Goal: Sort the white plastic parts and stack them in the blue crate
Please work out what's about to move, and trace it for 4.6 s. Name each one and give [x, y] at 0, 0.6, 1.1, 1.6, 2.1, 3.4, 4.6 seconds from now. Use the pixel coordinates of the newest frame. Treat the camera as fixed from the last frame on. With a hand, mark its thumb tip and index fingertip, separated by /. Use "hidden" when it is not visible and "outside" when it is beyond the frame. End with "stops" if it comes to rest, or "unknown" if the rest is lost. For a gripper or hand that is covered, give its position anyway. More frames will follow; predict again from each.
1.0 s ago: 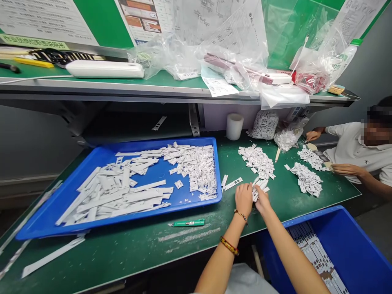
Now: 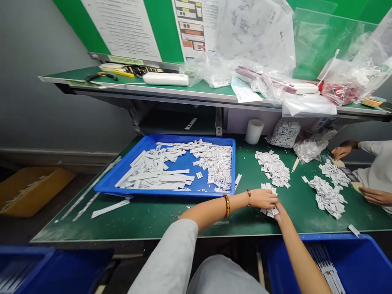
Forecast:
bunch of white plastic parts: [269, 201] [283, 207] [272, 198] [265, 194] [266, 201] outside outside
left hand: [274, 207]/[271, 213] [253, 173]/[252, 167] [277, 210]/[273, 188] [271, 198]/[265, 187] [263, 204]/[265, 196] outside outside
right hand: [270, 192]/[269, 194] [272, 199]/[278, 198] [266, 199]/[270, 193] [260, 216]/[270, 190] [263, 201]/[265, 191] unknown

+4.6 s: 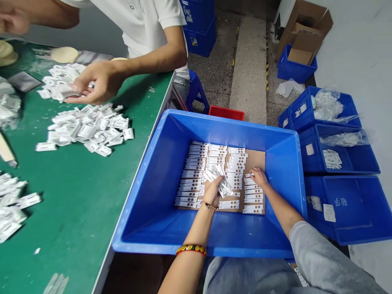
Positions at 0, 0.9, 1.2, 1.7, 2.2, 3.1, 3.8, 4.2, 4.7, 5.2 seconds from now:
left hand: [225, 177]/[220, 173] [228, 178]/[223, 173] [230, 179]/[226, 175] [233, 178]/[227, 172] [227, 175]/[222, 173] [228, 178]/[224, 174] [225, 171]/[221, 174] [232, 176]/[226, 172] stops
right hand: [251, 176]/[249, 174] [234, 167]/[230, 168] [227, 174]/[227, 171] [229, 176]/[230, 170] [249, 163]/[248, 162] [232, 164]/[230, 165] [254, 168]/[250, 164] [249, 165]/[247, 160] [229, 182]/[229, 176] [257, 163]/[252, 162]

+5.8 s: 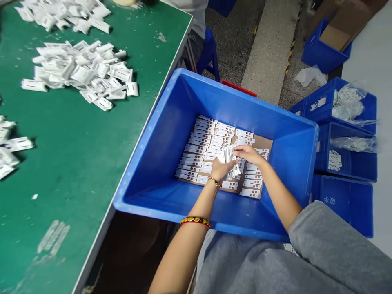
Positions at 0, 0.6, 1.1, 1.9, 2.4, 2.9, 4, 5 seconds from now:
bunch of white plastic parts: [229, 160] [225, 160] [228, 161] [220, 161] [223, 160] stops
left hand: [241, 162]/[233, 156] [234, 155]/[229, 157] [239, 160]/[232, 156] [227, 154]/[224, 153] [233, 156]/[229, 155] [232, 155]/[230, 155] [230, 152]/[229, 150] [231, 155]/[231, 151]
right hand: [234, 150]/[232, 150] [262, 149]/[258, 145] [259, 147]/[256, 143] [265, 139]/[261, 140] [261, 141]/[257, 142] [254, 141]/[252, 141] [263, 140]/[261, 137] [270, 143]/[267, 140]

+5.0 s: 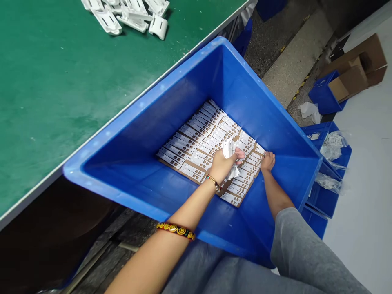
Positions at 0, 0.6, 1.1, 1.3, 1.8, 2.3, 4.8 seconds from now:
bunch of white plastic parts: [230, 157] [231, 156] [232, 157] [232, 158] [231, 157] [231, 146] [233, 144]

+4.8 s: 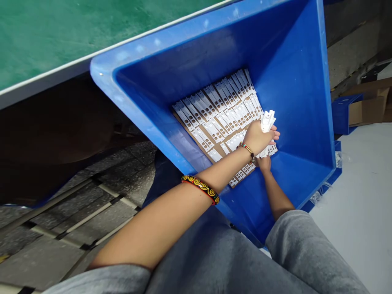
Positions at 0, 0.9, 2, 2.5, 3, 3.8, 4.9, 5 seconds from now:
bunch of white plastic parts: [268, 123] [269, 120] [270, 122] [269, 122] [270, 125] [257, 114] [181, 211] [130, 220]
left hand: [273, 135]/[277, 132] [274, 134]/[278, 130] [274, 133]/[277, 135] [273, 134]/[274, 131] [275, 137]/[274, 132] [265, 120]/[271, 116] [184, 210]/[190, 208] [152, 217]/[156, 219]

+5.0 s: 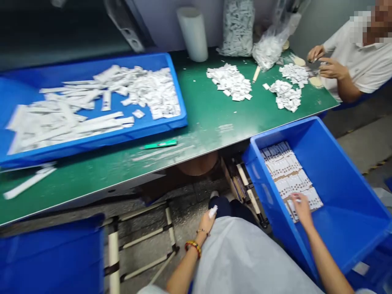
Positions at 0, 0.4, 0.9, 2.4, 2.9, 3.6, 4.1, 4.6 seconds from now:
bunch of white plastic parts: [213, 212] [192, 220] [215, 236] [220, 200] [315, 162] [266, 165] [259, 166] [261, 163]
brown cardboard sheet: hidden hidden [231, 178] [248, 197] [359, 199] [285, 184] [274, 178] [272, 180]
left hand: [223, 215]/[224, 218] [195, 223]/[198, 223] [213, 240]/[217, 233] [216, 206]/[220, 197] [305, 160]/[329, 147] [263, 167]/[264, 163] [256, 169]/[261, 165] unknown
right hand: [284, 195]/[284, 198] [228, 206]/[228, 201] [226, 195]/[226, 185] [282, 242]/[283, 229] unknown

